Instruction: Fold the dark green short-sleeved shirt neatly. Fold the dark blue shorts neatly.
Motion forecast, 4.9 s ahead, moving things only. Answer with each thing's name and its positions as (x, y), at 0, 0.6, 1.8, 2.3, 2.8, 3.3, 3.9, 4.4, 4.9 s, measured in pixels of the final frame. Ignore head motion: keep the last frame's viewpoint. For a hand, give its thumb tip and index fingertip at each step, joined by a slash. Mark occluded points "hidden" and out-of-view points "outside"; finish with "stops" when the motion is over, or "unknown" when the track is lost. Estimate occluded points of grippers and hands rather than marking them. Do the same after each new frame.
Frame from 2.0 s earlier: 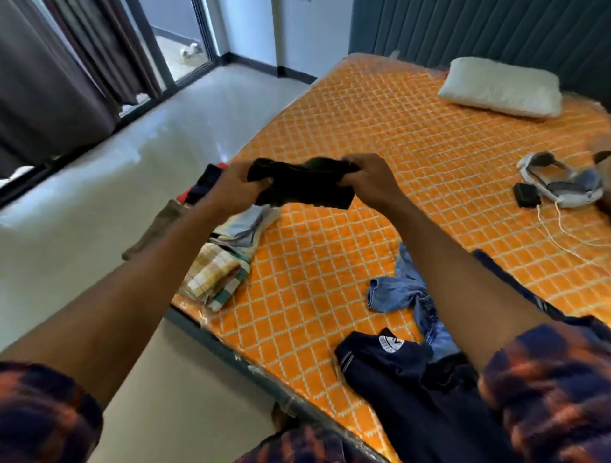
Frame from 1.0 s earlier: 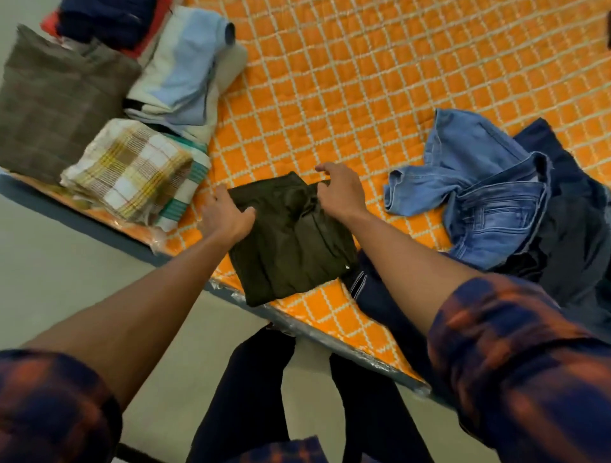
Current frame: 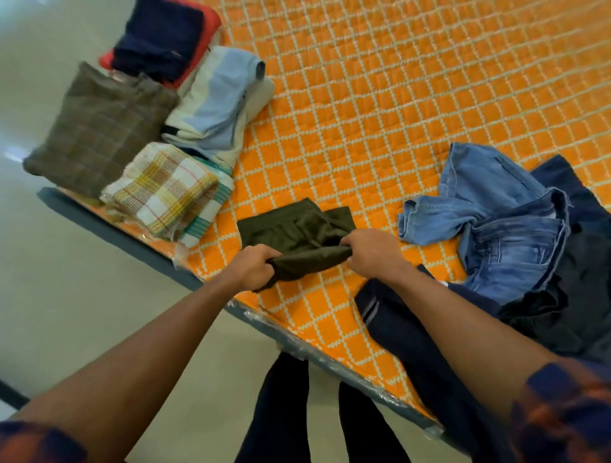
dark green garment: (296, 241) (309, 157) (271, 39) (281, 42) stops
navy blue shorts: (420, 339) (420, 339) (420, 339) (420, 339) (571, 333) (609, 396) (387, 319) (323, 285) (283, 363)
left hand: (262, 271)/(277, 277) (235, 150)/(238, 158) (210, 47)/(217, 52) (253, 49)/(259, 55) (346, 272)/(347, 250) (372, 286)/(379, 263) (279, 264)/(260, 235) (292, 271)/(295, 260) (266, 306)/(264, 293)
right hand: (349, 253)/(341, 251) (363, 128)/(363, 125) (281, 97)/(278, 91) (335, 138)/(340, 130) (414, 306)/(426, 300) (368, 247)/(373, 258) (442, 265)/(448, 257) (307, 238)/(289, 212) (329, 235)/(335, 231)

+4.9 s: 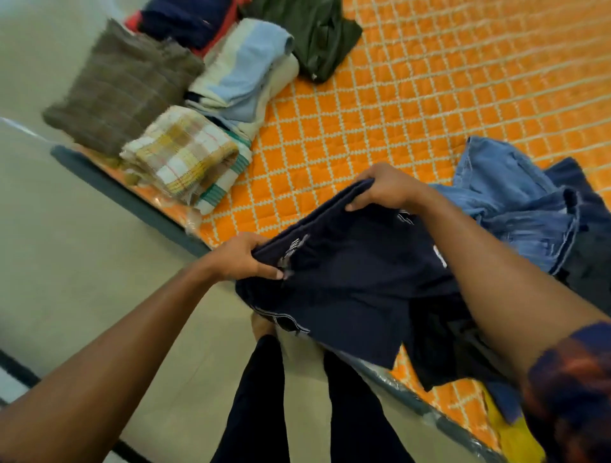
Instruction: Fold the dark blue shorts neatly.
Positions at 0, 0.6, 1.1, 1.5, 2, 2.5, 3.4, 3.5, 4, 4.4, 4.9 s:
navy blue shorts: (348, 277) (208, 339) outside outside outside outside (382, 179) (356, 229) (328, 251) (328, 239) (325, 235)
left hand: (282, 275)/(279, 263) (5, 409)/(15, 348) outside outside unknown
right hand: (349, 210)/(355, 207) (312, 231)/(285, 189) outside outside outside outside (459, 236)/(430, 215) (410, 290)/(396, 275) (373, 221)/(369, 215) (335, 294)/(326, 259) (372, 242)/(370, 241)

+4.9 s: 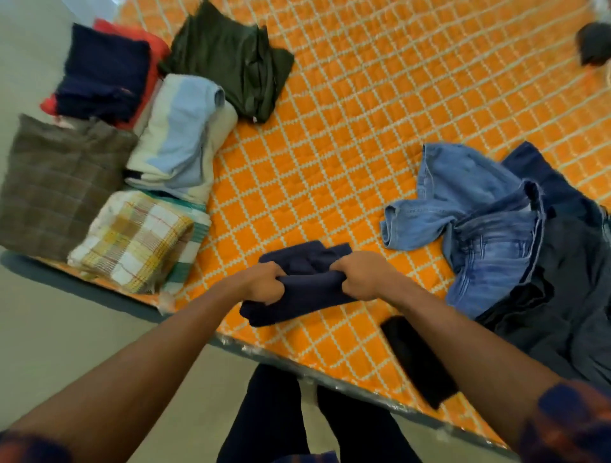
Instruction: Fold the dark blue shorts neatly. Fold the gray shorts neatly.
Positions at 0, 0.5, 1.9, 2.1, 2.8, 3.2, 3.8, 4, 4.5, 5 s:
navy blue shorts: (301, 284) (246, 15) (241, 61) stops
gray shorts: (568, 296) (568, 296) (568, 296) (568, 296) (595, 322) (588, 328) outside outside outside outside
left hand: (269, 294)/(271, 292) (198, 18)/(214, 9) (289, 189)/(302, 180) (357, 245)/(365, 234) (461, 322)/(471, 296) (464, 343)/(466, 314) outside outside outside outside
right hand: (349, 283)/(346, 283) outside (454, 228)/(467, 210) (499, 267)/(529, 237) (535, 312)/(531, 315) (544, 310)/(543, 307) (394, 449)/(370, 437) (355, 452)/(333, 436) outside outside

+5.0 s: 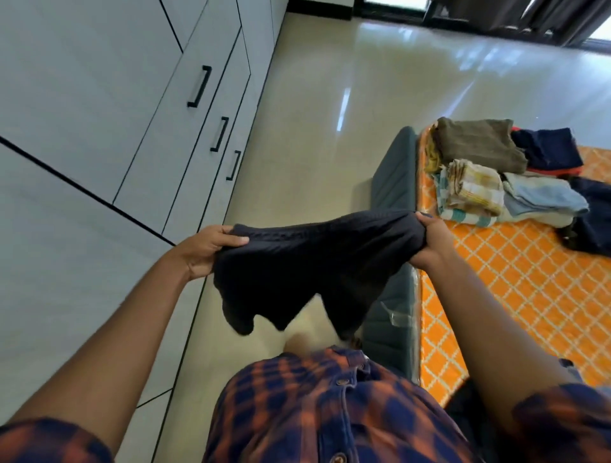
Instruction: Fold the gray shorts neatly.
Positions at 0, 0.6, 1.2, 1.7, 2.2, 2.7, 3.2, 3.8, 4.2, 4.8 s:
gray shorts: (315, 267) (363, 234) (378, 242) (386, 246) (382, 279) (408, 284) outside (513, 334) (498, 331) (483, 316)
left hand: (248, 244)/(258, 243) (355, 207)/(354, 198) (383, 225)/(380, 188) (349, 255)/(339, 208) (372, 274)/(380, 252) (401, 256)/(410, 247) outside (490, 370)/(493, 357) (477, 304)/(478, 296) (451, 353)/(467, 326)
right hand: (414, 215)/(397, 216) (380, 210)/(367, 210) (382, 210)/(373, 207) (422, 235)/(408, 225) (436, 254)/(432, 239) (470, 292)/(471, 293) outside (569, 414)/(556, 406) (550, 338)/(542, 324) (498, 376)/(504, 354)

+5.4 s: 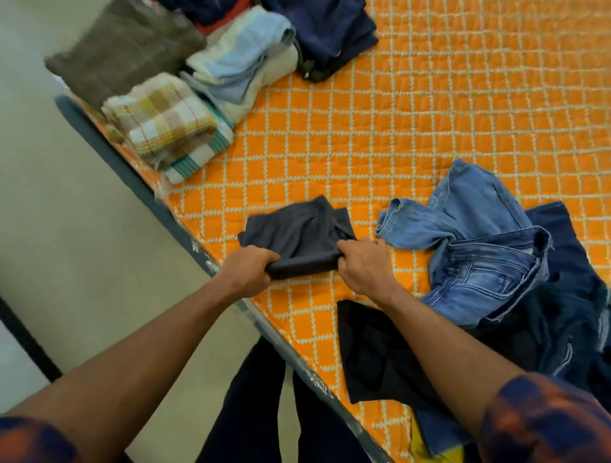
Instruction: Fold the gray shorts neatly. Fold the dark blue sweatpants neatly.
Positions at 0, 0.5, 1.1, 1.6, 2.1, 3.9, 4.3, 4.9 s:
gray shorts: (298, 239) (297, 214) outside (322, 7) (322, 23) stops
teal-blue sweat shorts with crest: (568, 329) (568, 329) (568, 329) (568, 329) (568, 329) (544, 356) (377, 303) (162, 384)
light blue jeans: (473, 243) (473, 243) (473, 243) (473, 243) (471, 250) (363, 274) stops
left hand: (263, 274)/(271, 276) (251, 130)/(265, 137) outside (267, 0)/(281, 1) (365, 209)/(380, 183) (412, 298)/(423, 275) unknown
right hand: (345, 258)/(346, 263) (316, 186)/(327, 188) outside (332, 95)/(345, 73) (446, 239)/(478, 212) (484, 298)/(490, 298) (261, 315)/(258, 294) outside/(93, 455)

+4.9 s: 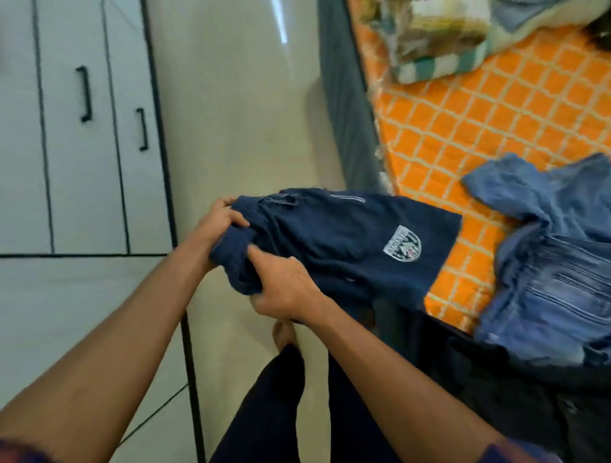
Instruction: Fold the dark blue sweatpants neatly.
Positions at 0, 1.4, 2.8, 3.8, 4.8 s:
teal-blue sweat shorts with crest: (334, 243) (24, 335) outside outside hidden
left hand: (246, 229)/(247, 206) outside outside outside/(26, 219) outside
right hand: (252, 292)/(249, 265) (298, 191)/(272, 182) outside (24, 335)/outside unknown

